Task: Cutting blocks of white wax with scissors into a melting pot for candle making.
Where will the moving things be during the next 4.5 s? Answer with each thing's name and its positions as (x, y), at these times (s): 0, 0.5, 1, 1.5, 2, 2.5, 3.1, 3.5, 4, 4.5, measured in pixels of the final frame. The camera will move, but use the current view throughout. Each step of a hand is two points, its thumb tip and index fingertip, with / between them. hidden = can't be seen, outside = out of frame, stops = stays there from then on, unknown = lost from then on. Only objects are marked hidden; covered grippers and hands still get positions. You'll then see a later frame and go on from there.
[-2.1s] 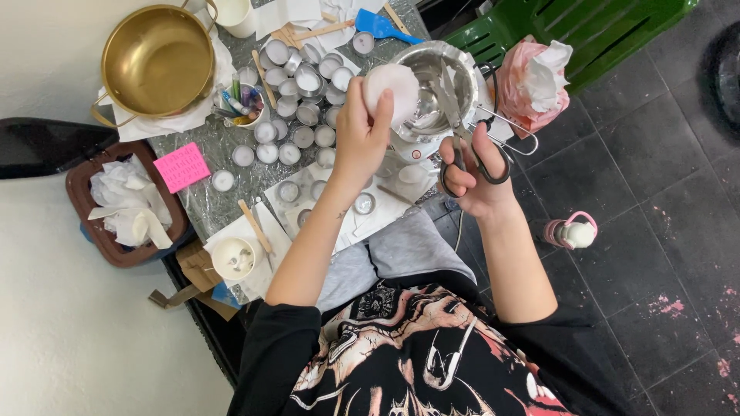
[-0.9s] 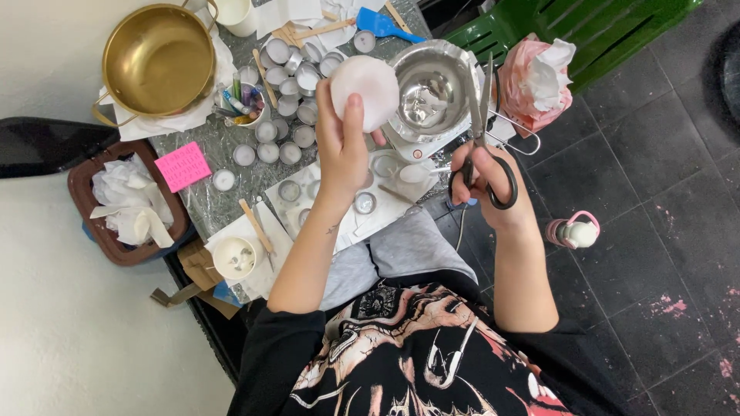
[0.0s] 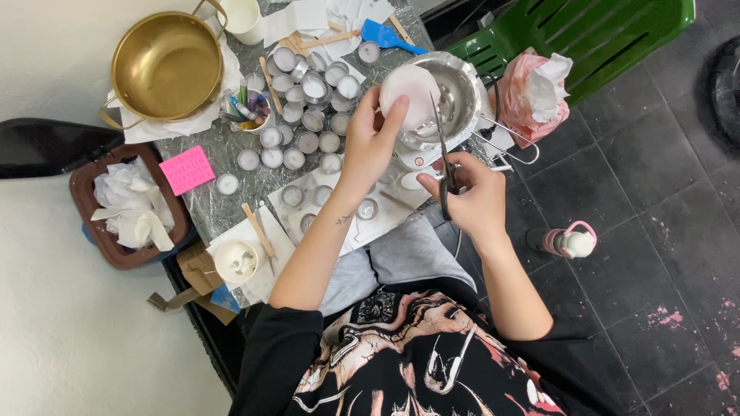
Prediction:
round white wax block: (409, 96) (434, 96) (425, 80) (412, 77) (420, 91) (406, 99) (405, 97) (414, 99) (399, 86) (400, 77)
black-handled scissors: (444, 156) (463, 145) (496, 89) (481, 80) (447, 145) (438, 145) (438, 146) (436, 143) stops
left hand: (408, 103)/(403, 88) (440, 111)/(424, 61) (447, 108)/(422, 52) (429, 90)/(396, 53) (422, 99)/(416, 83) (415, 105)/(395, 92) (410, 96)/(394, 92) (417, 99)/(404, 93) (393, 88)/(396, 76) (395, 81)/(396, 65)
right hand: (421, 179)/(437, 167) (437, 162)/(447, 159) (457, 113)/(479, 97) (454, 105)/(475, 87) (417, 164)/(440, 142) (412, 165)/(436, 166) (416, 168)/(429, 182) (415, 164)/(420, 177) (423, 155)/(420, 171) (417, 156)/(421, 175)

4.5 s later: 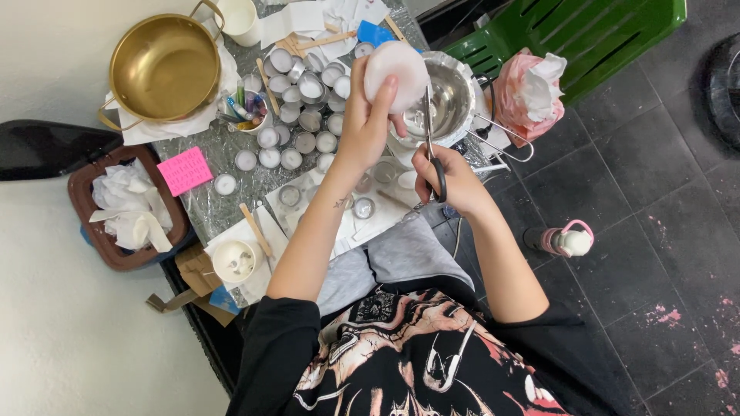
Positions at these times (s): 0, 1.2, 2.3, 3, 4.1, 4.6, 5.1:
round white wax block: (395, 75) (420, 78) (405, 89) (405, 101) (399, 98) (405, 95) (408, 88)
black-handled scissors: (429, 141) (431, 144) (432, 139) (427, 146) (424, 151) (434, 151) (440, 153)
left hand: (391, 80)/(391, 64) (423, 89)/(408, 60) (400, 85)/(403, 79) (404, 108)/(392, 88) (404, 109)/(383, 78) (409, 111)/(391, 70) (409, 95)/(393, 74)
right hand: (413, 154)/(417, 174) (414, 160)/(416, 170) (433, 140)/(414, 167) (395, 173)/(416, 157) (400, 170)/(413, 184) (419, 166)/(421, 184) (415, 179)/(423, 169)

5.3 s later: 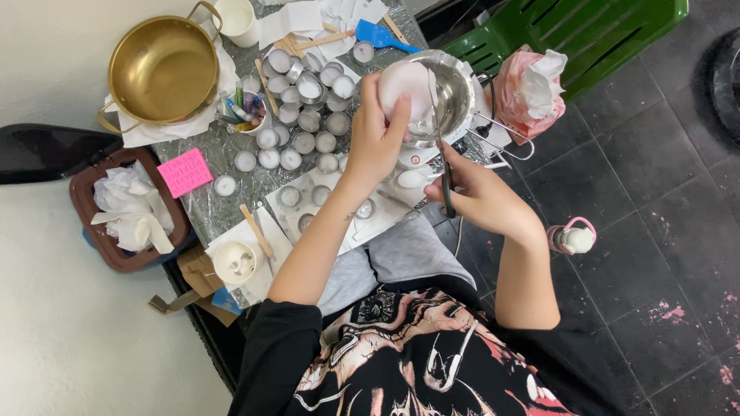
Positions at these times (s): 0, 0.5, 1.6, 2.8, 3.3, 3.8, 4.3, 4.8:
black-handled scissors: (442, 150) (440, 151) (440, 157) (434, 154) (434, 152) (431, 157) (442, 161) (432, 163)
right hand: (427, 194)/(435, 143) (431, 182)/(442, 157) (427, 181)/(436, 178) (411, 181)/(428, 176) (414, 180)/(427, 182) (422, 177)/(419, 187) (452, 169)/(431, 187) (415, 192)/(421, 188)

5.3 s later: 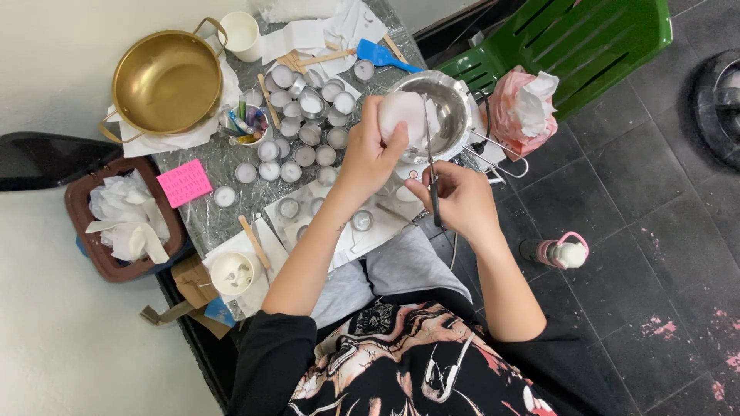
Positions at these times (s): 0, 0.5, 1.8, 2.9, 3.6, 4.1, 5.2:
round white wax block: (405, 119) (397, 114) (391, 110) (407, 109) (394, 112) (393, 108) (398, 115)
left hand: (407, 123)/(393, 105) (397, 113)/(390, 107) (378, 106)/(395, 93) (407, 119)/(401, 97) (394, 113)/(386, 98) (400, 110)/(379, 79) (403, 119)/(386, 87)
right hand: (407, 188)/(429, 192) (415, 181)/(413, 188) (471, 161)/(432, 185) (412, 191)/(430, 179) (418, 188)/(422, 185) (402, 188)/(415, 186) (410, 200)/(422, 174)

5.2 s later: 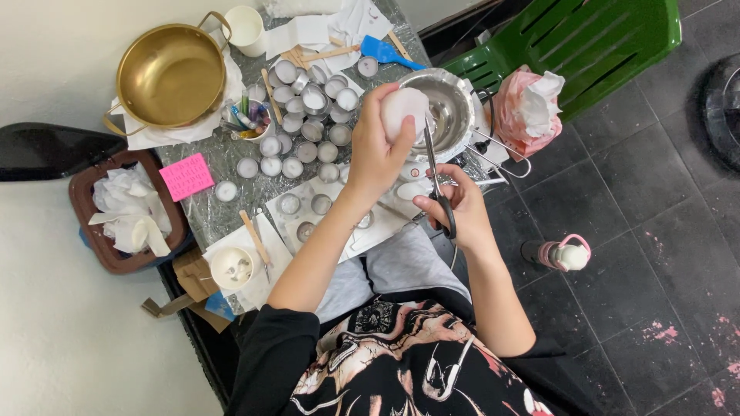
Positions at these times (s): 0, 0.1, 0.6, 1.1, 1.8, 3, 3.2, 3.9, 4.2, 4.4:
round white wax block: (404, 116) (405, 117) (404, 107) (404, 114) (405, 126) (409, 113) (400, 111) (405, 154) stops
black-handled scissors: (434, 173) (434, 173) (437, 170) (444, 175) (438, 171) (429, 158) (425, 155) (432, 159) stops
left hand: (409, 119)/(391, 87) (410, 121)/(393, 87) (400, 104)/(396, 86) (394, 96)/(402, 90) (399, 120)/(405, 101) (407, 113)/(400, 89) (395, 111)/(390, 84) (400, 145)/(422, 119) (406, 148)/(423, 114) (401, 147)/(417, 107)
right hand: (414, 201)/(426, 174) (415, 200)/(426, 177) (413, 191)/(446, 173) (426, 203)/(460, 167) (413, 192)/(440, 175) (418, 163)/(413, 180) (420, 167)/(411, 185) (437, 162)/(413, 187) (436, 163)/(414, 189) (442, 165)/(415, 187)

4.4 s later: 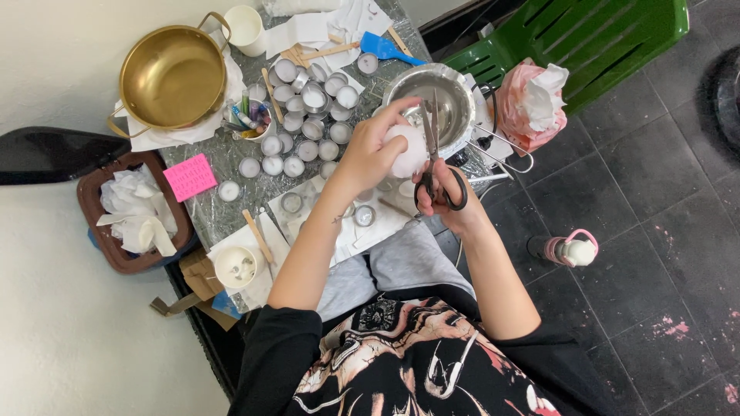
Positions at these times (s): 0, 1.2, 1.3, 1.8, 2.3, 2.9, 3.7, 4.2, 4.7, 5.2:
round white wax block: (404, 150) (401, 151) (402, 150) (399, 139) (404, 125) (410, 124) (410, 119) (411, 114) (409, 113) (406, 111)
left hand: (400, 142)/(416, 102) (398, 139)/(417, 100) (399, 138)/(419, 99) (393, 127)/(414, 112) (399, 114)/(413, 87) (404, 108)/(411, 100) (411, 111)/(408, 94) (432, 136)/(417, 89) (430, 131)/(415, 86) (426, 130)/(412, 85)
right hand: (442, 160)/(417, 182) (451, 167)/(418, 183) (447, 170)/(417, 185) (444, 173)/(423, 186) (414, 184)/(417, 181) (410, 191)/(420, 184) (408, 179)/(417, 186) (413, 179)/(412, 187) (418, 179)/(413, 196) (420, 179)/(415, 197)

